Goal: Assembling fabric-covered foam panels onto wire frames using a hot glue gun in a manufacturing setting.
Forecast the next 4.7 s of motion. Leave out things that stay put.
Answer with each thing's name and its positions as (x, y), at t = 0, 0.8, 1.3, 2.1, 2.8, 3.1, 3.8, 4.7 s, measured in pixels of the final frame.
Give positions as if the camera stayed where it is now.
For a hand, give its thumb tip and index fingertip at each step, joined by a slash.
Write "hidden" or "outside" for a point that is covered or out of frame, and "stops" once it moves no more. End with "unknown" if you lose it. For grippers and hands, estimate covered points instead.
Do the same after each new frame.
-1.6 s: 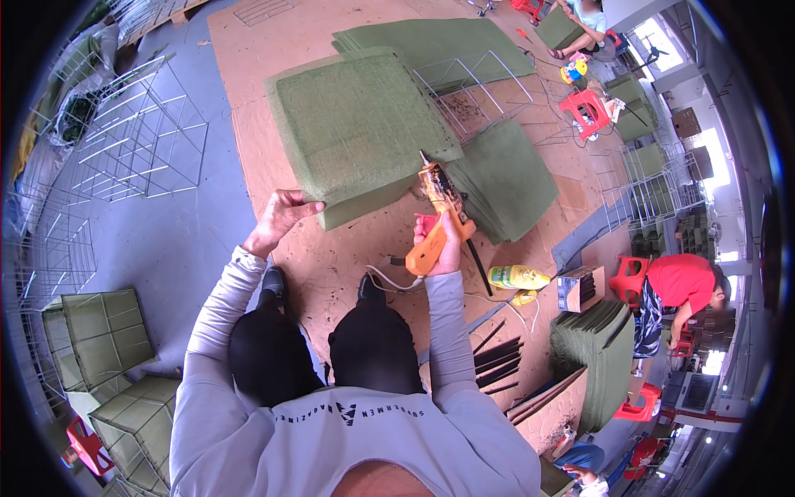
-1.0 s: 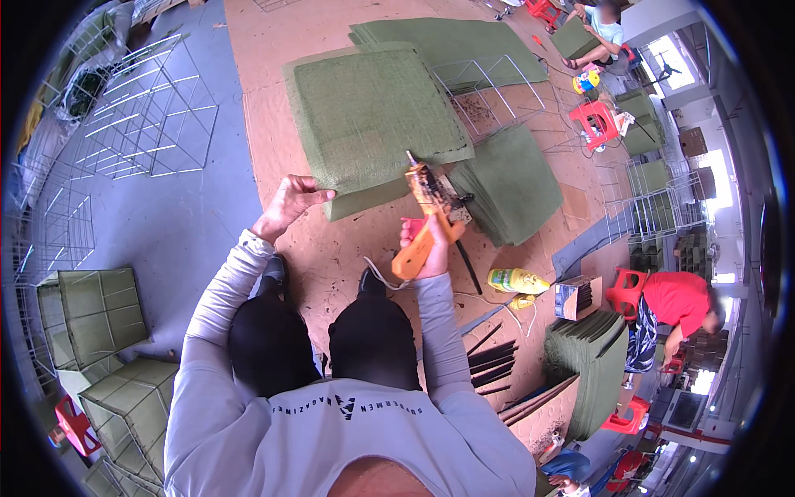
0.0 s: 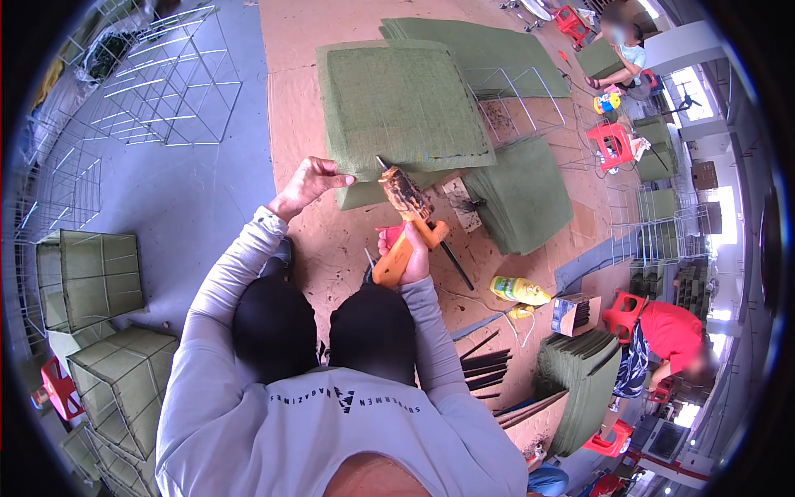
green fabric-covered wire box: (402, 114) (400, 114) (404, 115) (403, 114) (377, 120) (354, 129) (354, 143) (348, 140)
orange hot glue gun: (411, 224) (408, 222) (439, 216) (483, 223) (476, 184) (498, 177) (443, 262) (354, 229)
left hand: (350, 181)/(349, 182) (350, 178)/(348, 178) (351, 178)/(348, 178) (311, 117)/(313, 118) (287, 106)/(279, 117) (288, 169)/(256, 149) (290, 179)/(298, 169) (288, 150)/(295, 141)
right hand: (412, 221)/(396, 222) (408, 223)/(395, 221) (437, 215)/(419, 212) (488, 228)/(470, 209) (484, 183)/(471, 159) (507, 176)/(495, 158) (430, 274)/(427, 258) (347, 236)/(338, 235)

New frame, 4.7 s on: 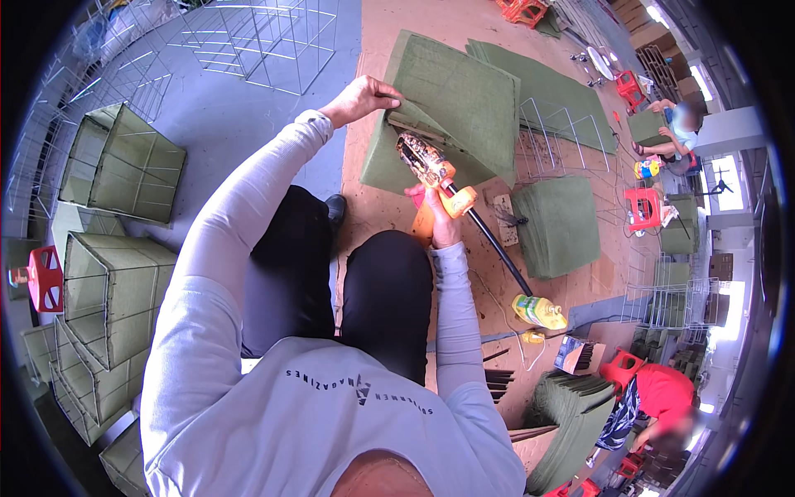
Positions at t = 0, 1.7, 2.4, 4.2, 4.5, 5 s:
orange hot glue gun: (437, 185) (441, 183) (436, 179) (457, 194) (449, 189) (456, 193)
right hand: (430, 188)/(419, 188) (435, 183)/(426, 182) (431, 179)/(424, 182) (457, 192)/(443, 194) (447, 187)/(437, 189) (455, 192)/(444, 193)

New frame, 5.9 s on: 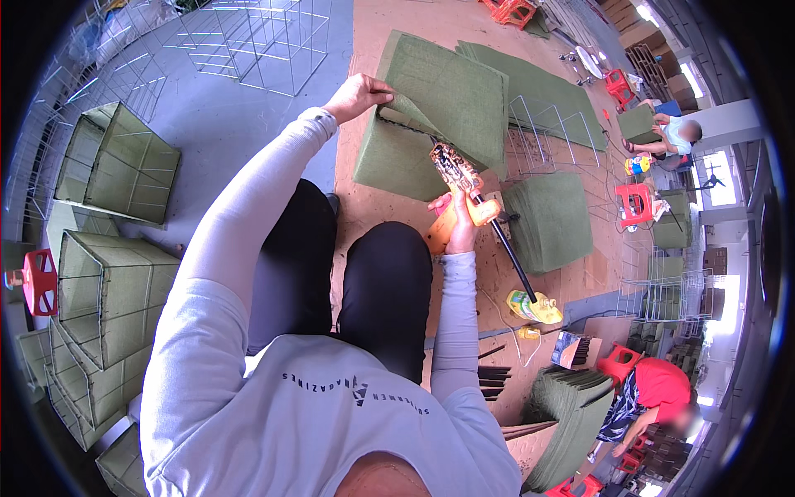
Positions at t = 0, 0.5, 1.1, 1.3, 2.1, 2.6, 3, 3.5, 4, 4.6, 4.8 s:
orange hot glue gun: (461, 194) (467, 198) (474, 202) (470, 198) (474, 205) (470, 201) (477, 205) (482, 208) (486, 212) (491, 215) (493, 215)
right hand: (463, 191)/(448, 194) (471, 194)/(459, 195) (476, 198)/(463, 201) (472, 196)/(458, 198) (476, 200)/(462, 200) (472, 197)/(457, 198) (480, 200)/(467, 199) (484, 202)/(472, 201) (489, 206)/(476, 205) (497, 210)/(481, 210) (499, 210)/(483, 211)

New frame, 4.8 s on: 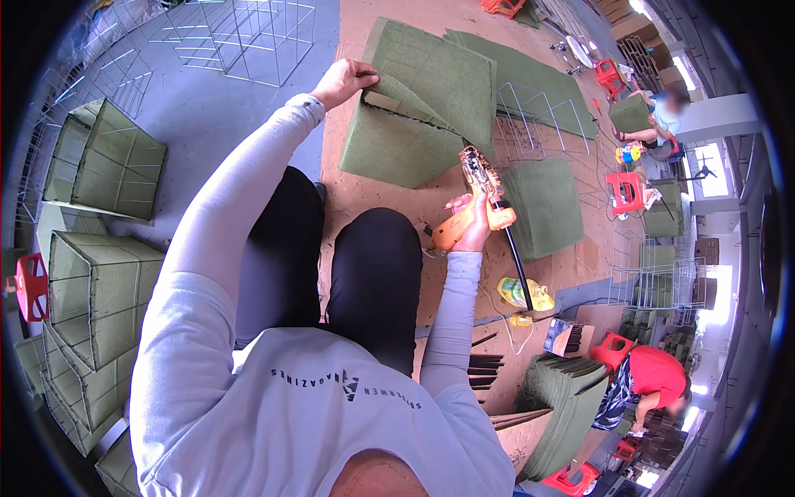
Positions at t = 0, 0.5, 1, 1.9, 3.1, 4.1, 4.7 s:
green fabric-covered wire box: (424, 103) (421, 102) (418, 103) (405, 115) hidden (407, 116) (408, 117)
orange hot glue gun: (481, 200) (485, 203) (491, 208) (502, 206) (498, 207) (493, 206) (481, 200)
left hand: (376, 79)/(377, 77) (375, 76)/(375, 76) (377, 75)/(374, 75) (384, 63)/(384, 62) unknown
right hand: (486, 195)/(470, 196) (492, 197)/(479, 194) (500, 199)/(485, 198) (507, 197)/(498, 194) (508, 199)/(493, 200) (502, 197)/(489, 195) (489, 193)/(472, 193)

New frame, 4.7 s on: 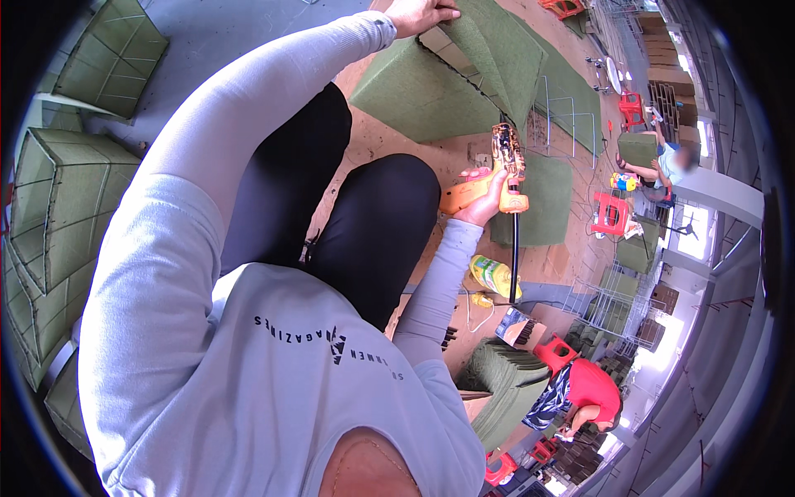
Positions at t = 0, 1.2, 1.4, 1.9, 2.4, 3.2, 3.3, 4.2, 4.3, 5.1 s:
green fabric-covered wire box: (456, 72) (458, 73) (459, 74) (460, 65) (478, 67) (478, 62) (481, 62) (479, 61) (465, 60) (464, 60)
orange hot glue gun: (498, 178) (494, 169) (493, 176) (492, 191) (454, 235) (442, 215) (442, 211) (460, 209) stops

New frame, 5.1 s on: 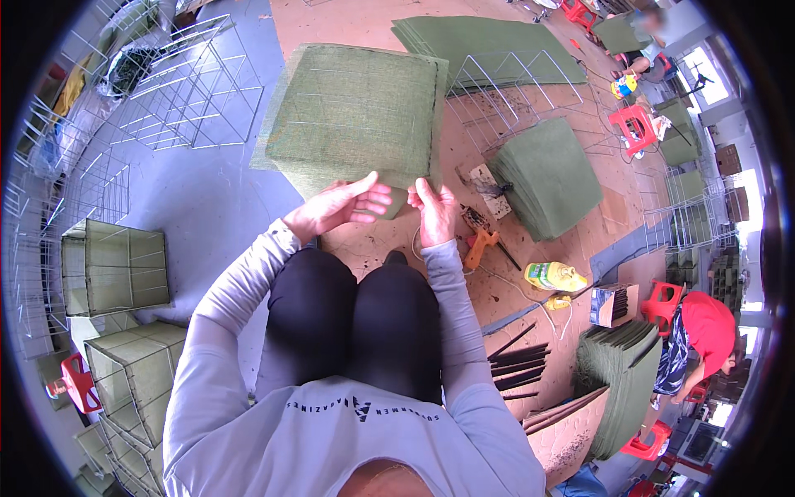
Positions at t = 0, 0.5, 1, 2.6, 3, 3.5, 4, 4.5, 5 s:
green fabric-covered wire box: (355, 124) (355, 122) (355, 122) (365, 106) (368, 105) (365, 103) (361, 103) stops
left hand: (373, 173)/(389, 195) (403, 182)/(407, 193) (403, 186)/(404, 190) (387, 160)/(393, 171) (372, 157)/(378, 166) (367, 153)/(374, 165) (346, 155)/(353, 166) (338, 153)/(345, 160) (326, 153)/(334, 161)
right hand: (420, 182)/(417, 183) (415, 186)/(416, 183) (414, 184)/(416, 182) (399, 157)/(398, 160) (394, 156)/(392, 160) (379, 153)/(377, 157) (360, 155)/(359, 157) (356, 156)/(356, 157) (341, 154)/(340, 154)

